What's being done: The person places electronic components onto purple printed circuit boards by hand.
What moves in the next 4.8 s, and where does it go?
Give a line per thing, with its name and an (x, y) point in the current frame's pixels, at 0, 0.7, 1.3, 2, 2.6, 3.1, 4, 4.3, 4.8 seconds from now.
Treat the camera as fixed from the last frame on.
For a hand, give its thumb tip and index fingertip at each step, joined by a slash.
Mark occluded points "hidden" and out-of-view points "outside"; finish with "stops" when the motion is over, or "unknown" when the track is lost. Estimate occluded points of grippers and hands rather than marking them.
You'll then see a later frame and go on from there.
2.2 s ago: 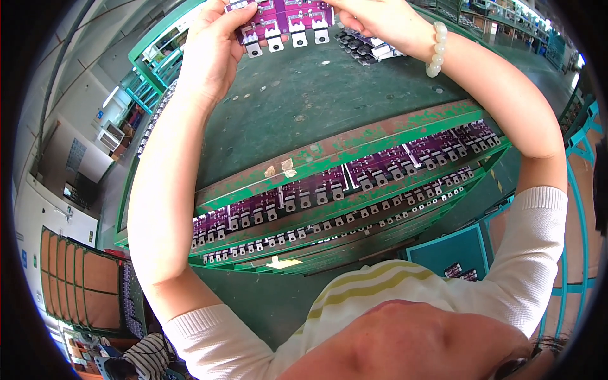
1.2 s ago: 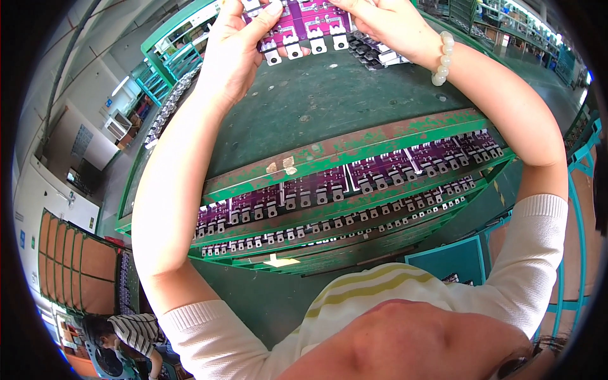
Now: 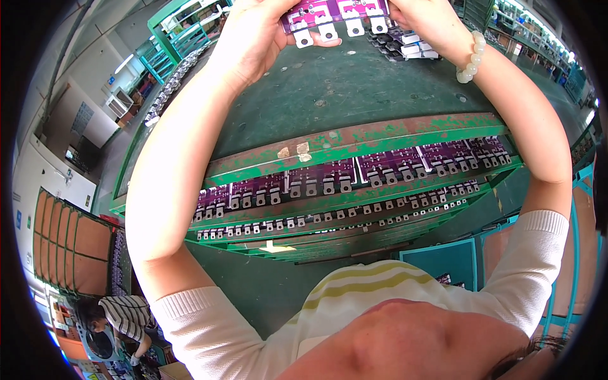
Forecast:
purple circuit board: (333, 7) (335, 3) outside outside (324, 0) (322, 4) (332, 4) (313, 20) (321, 43)
blade with tape-wrapped handle: hidden hidden hidden (387, 53) (398, 41) (395, 49) (399, 45) (377, 17) (347, 49)
left hand: outside outside outside outside outside outside outside outside (318, 36)/(319, 21)
right hand: outside outside outside (364, 36)/(347, 16) (373, 23)/(394, 17) (373, 37)/(392, 27) (381, 30)/(398, 24) (355, 49)/(364, 20) (345, 53)/(342, 41)

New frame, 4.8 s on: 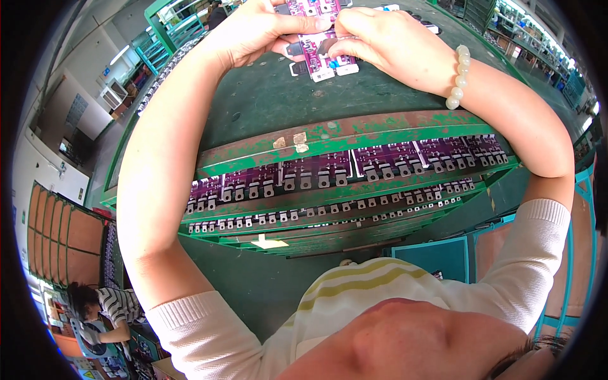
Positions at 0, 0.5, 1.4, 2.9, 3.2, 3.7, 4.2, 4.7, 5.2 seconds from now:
blade with tape-wrapped handle: (346, 40) (348, 39) (358, 41) (359, 32) (363, 36) (363, 41) stops
left hand: (317, 26)/(318, 12) (315, 24)/(320, 8) (325, 20)/(329, 2) (325, 22)/(326, 1) (324, 24)/(328, 1) (328, 26)/(329, 14) (330, 27)/(329, 13) (327, 26)/(332, 3) (318, 28)/(324, 7)
right hand: (344, 45)/(341, 32) (336, 52)/(352, 40) (339, 52)/(358, 45) (341, 45)/(357, 43) (340, 49)/(358, 45) (342, 57)/(364, 44) (346, 59)/(363, 47) (335, 27)/(366, 16) (348, 53)/(372, 51)

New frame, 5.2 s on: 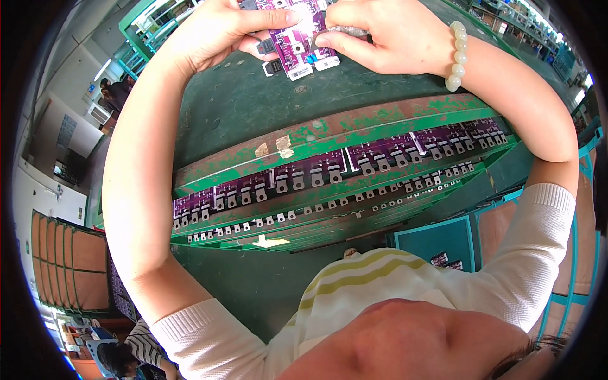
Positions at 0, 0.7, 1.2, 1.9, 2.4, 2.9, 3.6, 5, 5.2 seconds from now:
purple circuit board: (299, 26) (300, 28) (303, 28) (301, 21) (298, 24) (297, 25) (285, 31) outside outside
blade with tape-wrapped handle: (350, 30) (349, 17) (333, 31) (357, 3) outside outside outside outside outside
left hand: (295, 19)/outside (297, 22)/(300, 1) (306, 19)/(301, 7) (303, 25)/(304, 2) (301, 26)/(304, 1) (290, 28)/(299, 3) (261, 22)/(277, 3) unknown
right hand: (330, 42)/(356, 37) (327, 28)/(352, 25) (332, 43)/(350, 31) outside outside outside outside outside outside

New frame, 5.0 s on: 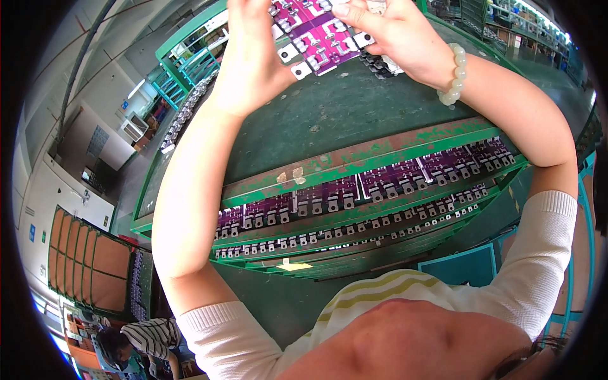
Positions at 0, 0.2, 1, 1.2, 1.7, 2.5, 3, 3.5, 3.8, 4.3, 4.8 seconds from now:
purple circuit board: (313, 24) (326, 21) (321, 22) (326, 21) (325, 26) (321, 28) (269, 67) (255, 71) (249, 76) hidden hidden
purple circuit board: hidden hidden hidden hidden hidden hidden (403, 46) (403, 46) (403, 46) (404, 46) (370, 22)
blade with tape-wrapped handle: (375, 6) (386, 7) (386, 5) (390, 5) (388, 8) (380, 11) (397, 32) (408, 29) (414, 28) (408, 26) (404, 21)
left hand: (336, 57)/outside (345, 84)/outside (321, 108)/outside (330, 80)/outside (332, 76)/outside (321, 75)/outside (264, 87)/(241, 26) (265, 86)/(263, 53) (251, 73)/(247, 49) (309, 66)/(299, 38) (317, 62)/(306, 31)
right hand: (338, 9)/(325, 6) (348, 10)/outside outside (362, 6)/(354, 13) (358, 7)/(353, 13) (343, 14)/(333, 8) outside (388, 10)/(381, 0) (429, 74)/(404, 42) (420, 65)/(401, 47) (374, 3)/(380, 14)

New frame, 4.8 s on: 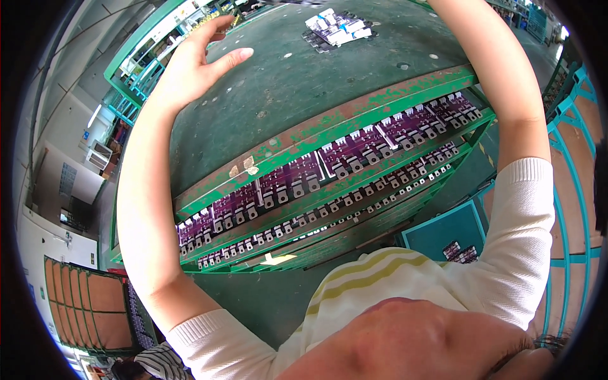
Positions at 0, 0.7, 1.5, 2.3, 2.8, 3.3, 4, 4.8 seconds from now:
purple circuit board: (299, 1) outside (248, 9) (248, 15) (245, 16) (239, 20) (241, 22) (256, 19)
blade with tape-wrapped handle: outside outside outside (330, 0) hidden hidden (329, 4) outside
left hand: (250, 54)/(236, 25) (195, 18)/(198, 10) (205, 18)/(201, 12) (206, 23)/(200, 15) (200, 22)/(201, 7) (197, 28)/(201, 13) (199, 23)/(204, 12) (212, 20)/(216, 9)
right hand: outside outside outside outside/(309, 3) outside/(304, 13) (285, 1)/(295, 17) outside/(297, 11) outside

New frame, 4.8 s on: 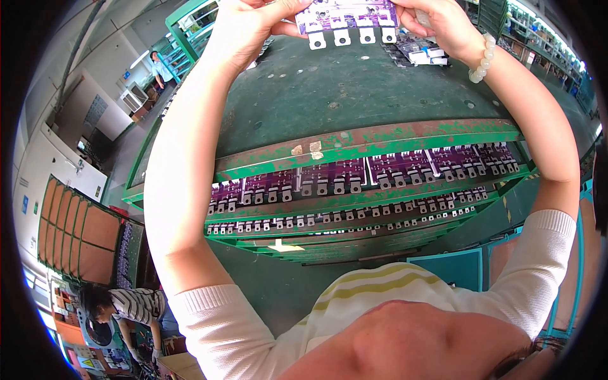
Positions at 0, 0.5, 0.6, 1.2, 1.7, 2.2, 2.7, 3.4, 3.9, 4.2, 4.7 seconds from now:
purple circuit board: (348, 13) (347, 14) (348, 14) (344, 40) (342, 43) (341, 43) (347, 44) (353, 48) (339, 75) (345, 70) (354, 48)
blade with tape-wrapped handle: (423, 18) (423, 20) (424, 21) (343, 50) (350, 61) (357, 60) (379, 60) (377, 53) (376, 49) (388, 50) (407, 32)
left hand: outside outside outside (330, 23)/(326, 26) (331, 25)/(323, 29) (334, 23)/(331, 26) (330, 24)/(329, 23) (326, 27)/(325, 23) (266, 59)/(250, 60) (291, 46)/(320, 21) (300, 14)/(319, 15)
right hand: outside/(396, 10) outside/(397, 10) outside/(400, 13) (344, 70)/(357, 55) (347, 73)/(353, 62) (347, 75)/(357, 66) (366, 75)/(383, 64) (368, 12)/(387, 16) (357, 64)/(377, 87) (357, 76)/(372, 84) (369, 43)/(386, 59)

